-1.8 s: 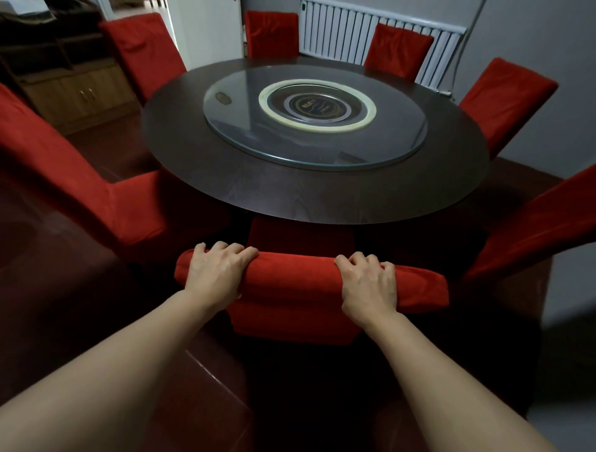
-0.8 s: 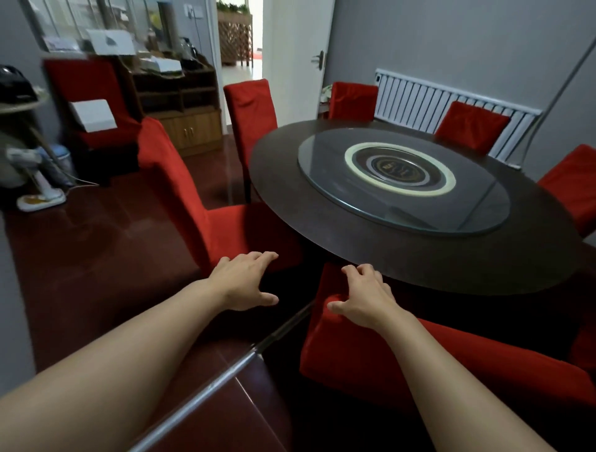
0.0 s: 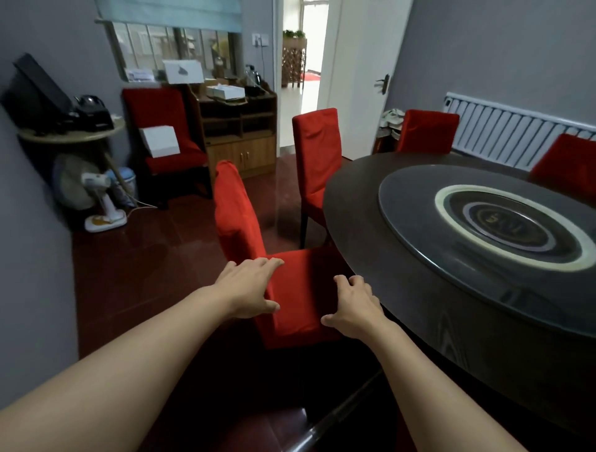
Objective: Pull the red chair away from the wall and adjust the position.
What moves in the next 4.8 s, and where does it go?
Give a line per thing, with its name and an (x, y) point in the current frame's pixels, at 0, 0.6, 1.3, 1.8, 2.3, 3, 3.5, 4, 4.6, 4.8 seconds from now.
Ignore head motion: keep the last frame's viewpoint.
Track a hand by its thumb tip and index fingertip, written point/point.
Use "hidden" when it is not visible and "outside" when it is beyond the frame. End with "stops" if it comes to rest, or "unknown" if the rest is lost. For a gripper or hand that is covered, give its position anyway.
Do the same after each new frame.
red covered dining chair: (256, 247) (256, 247) (256, 247) (256, 247) (260, 253) (267, 250) (270, 248) stops
left hand: (282, 302)/(284, 253) (225, 206)/(230, 178) (233, 180)/(250, 164) (224, 186)/(249, 178) (220, 191)/(240, 185) (236, 187)/(252, 184) (239, 186)/(255, 182) stops
right hand: (318, 317)/(336, 277) (241, 214)/(267, 199) (238, 188)/(265, 185) (216, 193)/(252, 197) (220, 217)/(244, 209) (236, 213)/(254, 208) (238, 212)/(257, 207) (242, 212)/(260, 206) stops

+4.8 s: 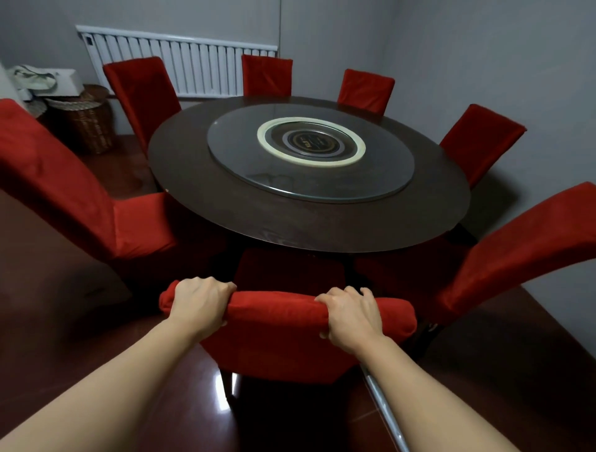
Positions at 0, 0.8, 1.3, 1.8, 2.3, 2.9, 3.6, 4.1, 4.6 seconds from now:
red covered dining chair: (281, 328) (288, 340) (305, 357) (308, 362) (300, 356) (295, 335) (307, 346) (304, 335) (284, 335)
left hand: (228, 315)/(232, 285) (240, 335)/(226, 310) (261, 354)/(246, 330) (266, 365)/(252, 339) (256, 351)/(251, 322) (247, 320)/(242, 297) (256, 340)/(245, 319) (254, 324)/(247, 303) (231, 321)/(226, 301)
right hand: (317, 328)/(314, 296) (336, 347)/(332, 313) (361, 361)/(356, 330) (365, 358)/(358, 326) (362, 348)/(356, 332) (348, 332)/(343, 312) (362, 345)/(355, 320) (356, 328)/(352, 308) (335, 331)/(331, 304)

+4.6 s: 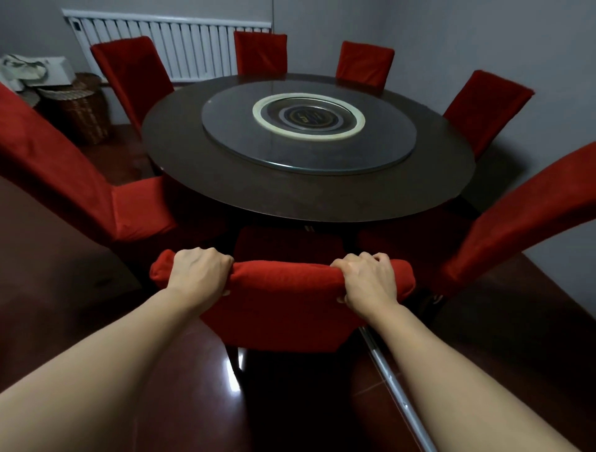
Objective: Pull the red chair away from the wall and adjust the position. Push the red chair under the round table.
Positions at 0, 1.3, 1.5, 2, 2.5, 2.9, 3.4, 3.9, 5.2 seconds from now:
red covered dining chair: (283, 298) (279, 279) (283, 283) (289, 295) stops
red covered dining chair: (73, 185) (73, 185) (73, 185) (73, 185) (73, 185) (73, 185) (73, 185) (73, 185) (85, 178)
left hand: (228, 283)/(222, 264) (231, 274)/(230, 245) (240, 279)/(234, 241) (212, 289)/(204, 225) (102, 262)/(92, 204) (54, 218)/(38, 170) outside outside outside
right hand: (335, 291)/(330, 265) (309, 276)/(325, 247) (312, 278)/(328, 244) (285, 301)/(306, 236) (195, 250)/(219, 198) (125, 197)/(148, 164) outside/(26, 142) outside outside

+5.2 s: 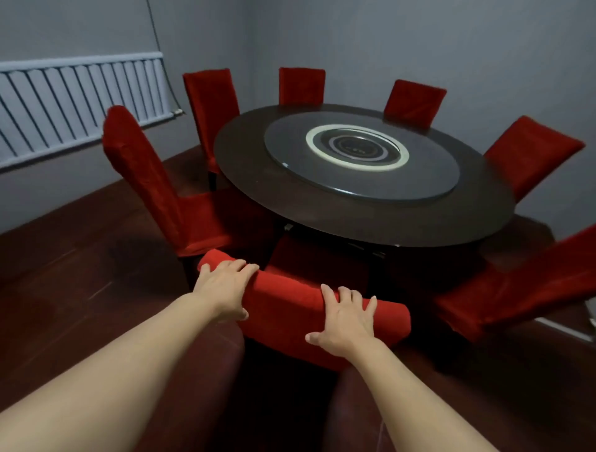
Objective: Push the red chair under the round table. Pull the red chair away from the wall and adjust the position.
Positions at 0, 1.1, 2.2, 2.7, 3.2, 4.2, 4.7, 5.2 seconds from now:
red covered dining chair: (293, 312) (306, 311) (300, 302) (326, 313) stops
red covered dining chair: (163, 191) (163, 191) (163, 191) (163, 191) (163, 191) (163, 191) (153, 174) (159, 178)
left hand: (248, 312)/(257, 259) (254, 273)/(256, 254) (252, 288)/(263, 243) (144, 251)/(159, 201) (12, 203)/(28, 156) (66, 127)/(86, 106) (92, 122)/(114, 107) (109, 130)/(131, 121)
right hand: (303, 330)/(325, 279) (303, 296)/(321, 273) (303, 296)/(325, 257) (208, 258)/(238, 222) (84, 216)/(122, 185) (85, 135)/(116, 121) (100, 139)/(129, 128) (111, 143)/(134, 135)

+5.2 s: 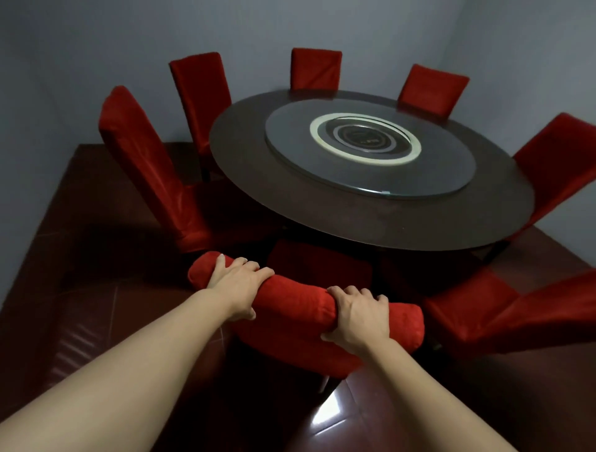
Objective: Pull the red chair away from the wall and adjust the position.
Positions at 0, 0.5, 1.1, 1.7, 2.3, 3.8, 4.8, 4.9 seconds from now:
red covered dining chair: (296, 315) (305, 317) (312, 317) (308, 316) (304, 316) (274, 278) stops
left hand: (257, 315)/(274, 267) (254, 306)/(271, 270) (270, 309)/(283, 272) (264, 306)/(280, 271) (265, 312)/(275, 262) (24, 177)/(35, 138) (46, 96)/(62, 74) (52, 93)/(68, 72)
right hand: (317, 332)/(327, 288) (318, 321)/(330, 286) (336, 327)/(342, 287) (328, 326)/(340, 289) (323, 334)/(342, 283) (78, 180)/(112, 163) (63, 99)/(90, 90) (67, 94)/(93, 86)

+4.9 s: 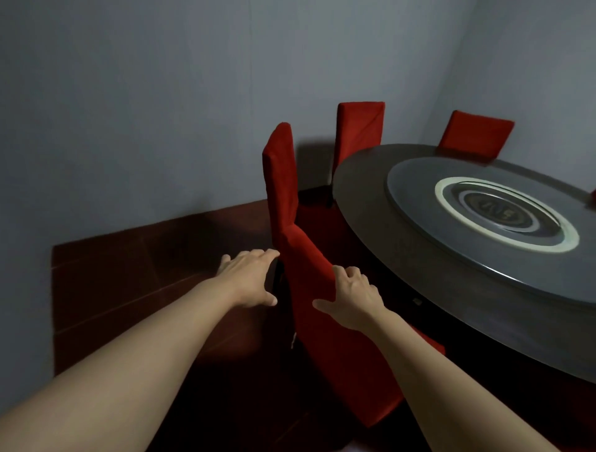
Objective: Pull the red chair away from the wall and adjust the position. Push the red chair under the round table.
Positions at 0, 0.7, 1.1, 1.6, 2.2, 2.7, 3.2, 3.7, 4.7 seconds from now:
left hand: (277, 299)/(278, 246) (249, 195)/(259, 166) (222, 157)/(237, 137) (247, 138)/(263, 122) (254, 130)/(273, 119) (262, 121)/(280, 111) (282, 105)/(297, 95) (302, 99)/(316, 91) (353, 108)/(365, 106)
right hand: (313, 299)/(332, 265) (262, 203)/(283, 190) (236, 167)/(258, 159) (252, 141)/(273, 135) (253, 137)/(272, 133) (265, 123)/(282, 123) (286, 110)/(302, 107) (304, 102)/(319, 100) (345, 109)/(358, 107)

